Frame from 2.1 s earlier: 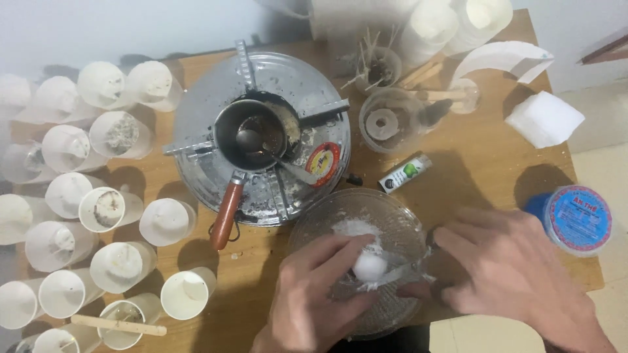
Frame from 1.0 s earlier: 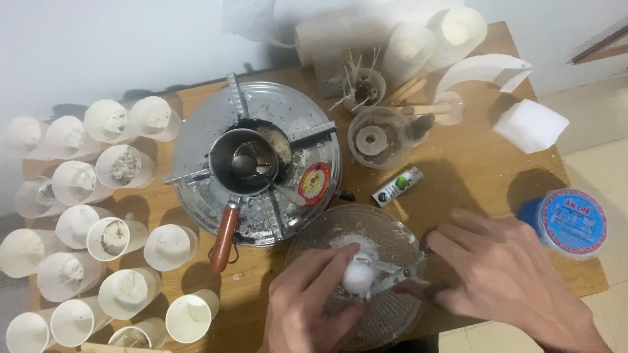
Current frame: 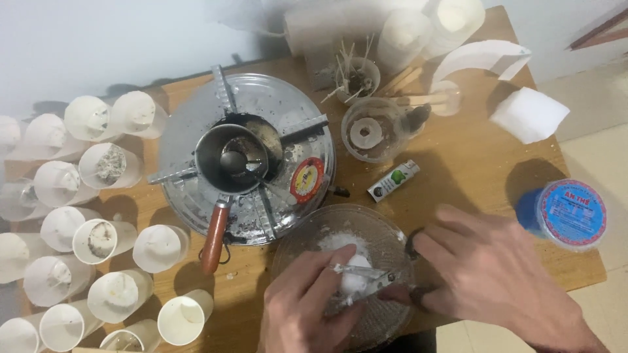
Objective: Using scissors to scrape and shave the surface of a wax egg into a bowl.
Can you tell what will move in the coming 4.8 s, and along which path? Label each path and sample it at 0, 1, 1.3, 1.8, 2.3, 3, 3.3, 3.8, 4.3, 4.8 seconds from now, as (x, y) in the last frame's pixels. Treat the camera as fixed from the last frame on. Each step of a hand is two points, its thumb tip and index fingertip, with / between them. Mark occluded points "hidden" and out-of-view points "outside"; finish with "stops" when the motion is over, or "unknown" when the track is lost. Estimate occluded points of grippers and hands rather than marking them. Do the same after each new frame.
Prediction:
white wax egg: (355, 276) (343, 276) (351, 283) (354, 277) (352, 282) (343, 280) (350, 277) (345, 278) (343, 281) (330, 278)
black-handled metal scissors: (391, 277) (404, 268) (398, 274) (395, 276) (397, 281) (406, 276) (393, 281) (392, 278) (393, 280) (387, 271)
left hand: (363, 284)/(354, 255) (351, 287)/(339, 255) (359, 298)/(350, 260) (358, 297)/(352, 259) (351, 302)/(350, 258) (349, 292)/(342, 256) (355, 292)/(349, 255) (348, 292)/(342, 254) (343, 299)/(340, 261) (340, 293)/(326, 259)
right hand: (405, 277)/(441, 264) (427, 274)/(462, 255) (395, 280)/(449, 256) (398, 281)/(436, 254) (402, 284)/(440, 259) (434, 257)/(457, 256) (409, 273)/(442, 264) (416, 267)/(444, 263) (420, 270)/(452, 275) (412, 265)/(446, 267)

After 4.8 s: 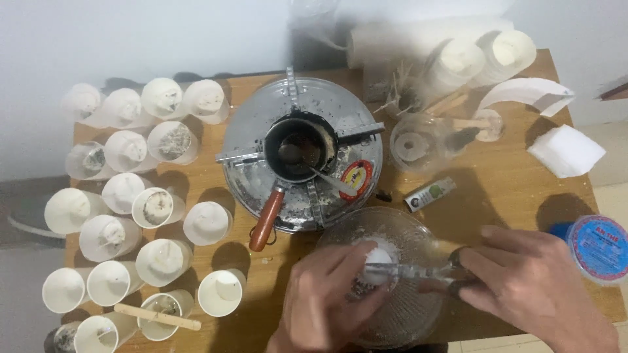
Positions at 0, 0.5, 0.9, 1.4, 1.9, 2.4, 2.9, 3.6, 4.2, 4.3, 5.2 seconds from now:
white wax egg: (378, 266) (374, 256) (371, 250) (384, 250) (384, 257) (374, 257) (371, 257) (371, 262) (381, 261) (382, 263) (373, 250)
black-handled metal scissors: (422, 272) (421, 261) (431, 255) (426, 243) (432, 219) (420, 240) (419, 242) (422, 245) (427, 236) (426, 237) (415, 245)
left hand: (385, 281)/(377, 247) (382, 273)/(375, 242) (386, 270)/(375, 242) (396, 267)/(388, 240) (398, 271)/(395, 246) (381, 280)/(384, 248) (380, 274)/(379, 241) (380, 277)/(378, 246) (386, 283)/(380, 250) (384, 281)/(383, 250) (387, 288)/(390, 223)
right hand: (447, 269)/(481, 274) (451, 255)/(484, 268) (426, 275)/(468, 256) (416, 251)/(470, 240) (418, 229)/(480, 207) (447, 212)/(483, 233) (461, 212)/(486, 237) (445, 212)/(486, 240) (443, 207)/(485, 228) (467, 200)/(499, 233) (422, 224)/(466, 243)

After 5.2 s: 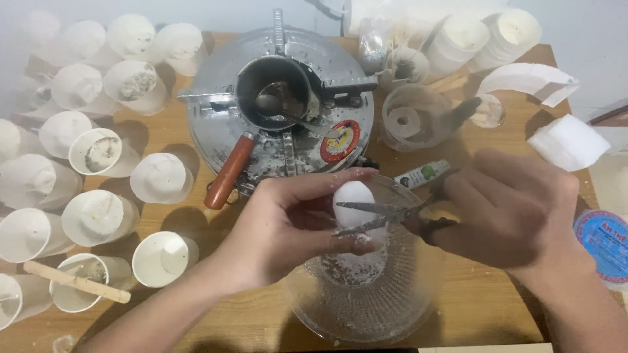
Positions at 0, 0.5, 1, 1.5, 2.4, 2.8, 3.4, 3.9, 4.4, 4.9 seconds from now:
white wax egg: (354, 204) (359, 220) (361, 219) (356, 216) (357, 216) (354, 212) (353, 214) (354, 216) (355, 221) (349, 213)
left hand: (367, 249)/(377, 175) (357, 243)/(360, 198) (367, 249)/(376, 196) (360, 237)/(365, 195) (362, 238)/(369, 197) (366, 237)/(366, 196) (368, 236)/(368, 199) (364, 239)/(367, 197) (363, 241)/(367, 199) (358, 233)/(361, 192)
right hand: (416, 187)/(466, 212) (398, 204)/(447, 200) (435, 185)/(480, 209) (408, 193)/(453, 201) (428, 185)/(498, 212) (422, 188)/(477, 202) (419, 198)/(494, 205) (432, 189)/(499, 212) (418, 179)/(482, 205) (449, 162)/(496, 212)

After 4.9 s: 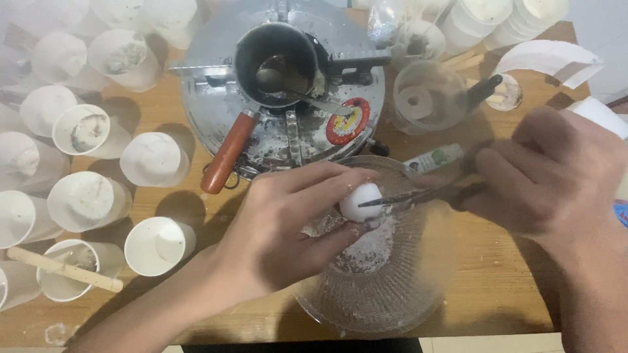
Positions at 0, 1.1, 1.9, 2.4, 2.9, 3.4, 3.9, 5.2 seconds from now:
white wax egg: (360, 201) (353, 200) (358, 207) (359, 206) (354, 199) (352, 194) (381, 240) (374, 234)
black-handled metal scissors: (427, 194) (437, 257) (428, 283) (428, 283) (432, 280) (443, 268) (414, 292) (478, 254)
left hand: (369, 223)/(375, 178) (371, 216)/(352, 180) (377, 220)/(356, 188) (382, 224)/(359, 187) (383, 230)/(368, 190) (379, 222)/(362, 182) (368, 255)/(395, 211) (385, 242)/(378, 211)
right hand: (471, 145)/(521, 202) (441, 314)/(521, 308) (413, 331)/(500, 325) (410, 330)/(495, 322) (400, 328)/(473, 323) (421, 313)/(484, 314) (386, 343)/(460, 334) (435, 274)/(506, 262)

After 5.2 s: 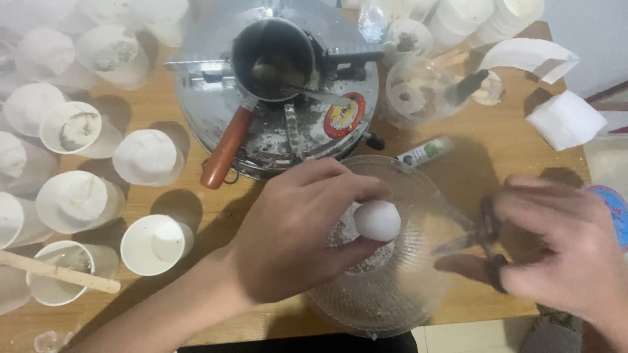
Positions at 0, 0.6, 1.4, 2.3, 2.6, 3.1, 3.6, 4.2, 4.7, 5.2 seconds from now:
white wax egg: (377, 221) (362, 189) (365, 191) (366, 196) (368, 212) (403, 203) (378, 208) (379, 190) stops
black-handled metal scissors: (473, 238) (417, 186) (427, 188) (435, 191) (431, 188) (456, 177) (444, 194) (454, 212) (443, 270) (454, 264)
left hand: (387, 229)/(380, 198) (377, 206)/(364, 159) (377, 200)/(368, 163) (369, 190)/(386, 154) (371, 205)/(364, 194) (404, 233)/(414, 187) (386, 232)/(384, 188) (397, 199)/(373, 171) (385, 191)/(358, 183) (391, 190)/(362, 179)
right hand: (433, 260)/(499, 245) (427, 144)/(501, 178) (466, 146)/(494, 184) (434, 139)/(508, 177) (411, 161)/(495, 149) (431, 145)/(532, 146) (410, 166)/(515, 166) (470, 221)/(529, 245) (425, 304)/(515, 304) (439, 296)/(523, 298)

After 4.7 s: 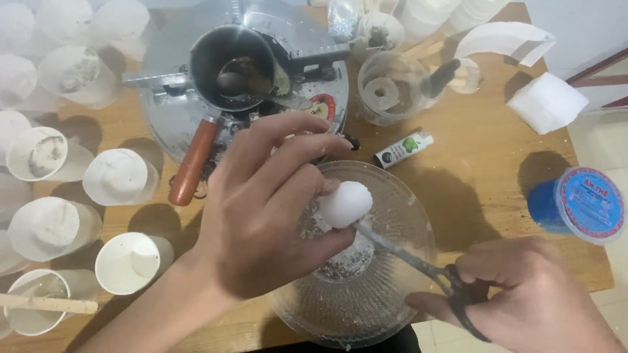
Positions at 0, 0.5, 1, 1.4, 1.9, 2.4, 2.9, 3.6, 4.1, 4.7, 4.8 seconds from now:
white wax egg: (345, 204) (344, 201) (338, 215) (331, 224) (333, 234) (344, 247) (346, 217) (344, 206) (345, 216) (347, 204) (348, 206)
black-handled metal scissors: (427, 269) (437, 262) (434, 213) (407, 194) (407, 198) (413, 203) (412, 190) stops
left hand: (353, 198)/(321, 193) (358, 197)/(325, 189) (359, 218)/(337, 194) (348, 244)/(338, 210) (345, 250)/(333, 218) (355, 265)/(348, 227) (345, 240)/(355, 215) (349, 229)/(349, 210) (349, 245)/(356, 208) (353, 233)/(359, 193) (350, 230)/(359, 194)
right hand: (411, 304)/(499, 299) (423, 296)/(506, 293) (449, 175)/(494, 184) (397, 127)/(417, 147) (382, 147)/(440, 156) (385, 148)/(419, 155) (388, 164)/(497, 159) (387, 156)/(499, 162) (393, 160)/(495, 155) (392, 155)/(491, 154) (386, 157)/(483, 146)

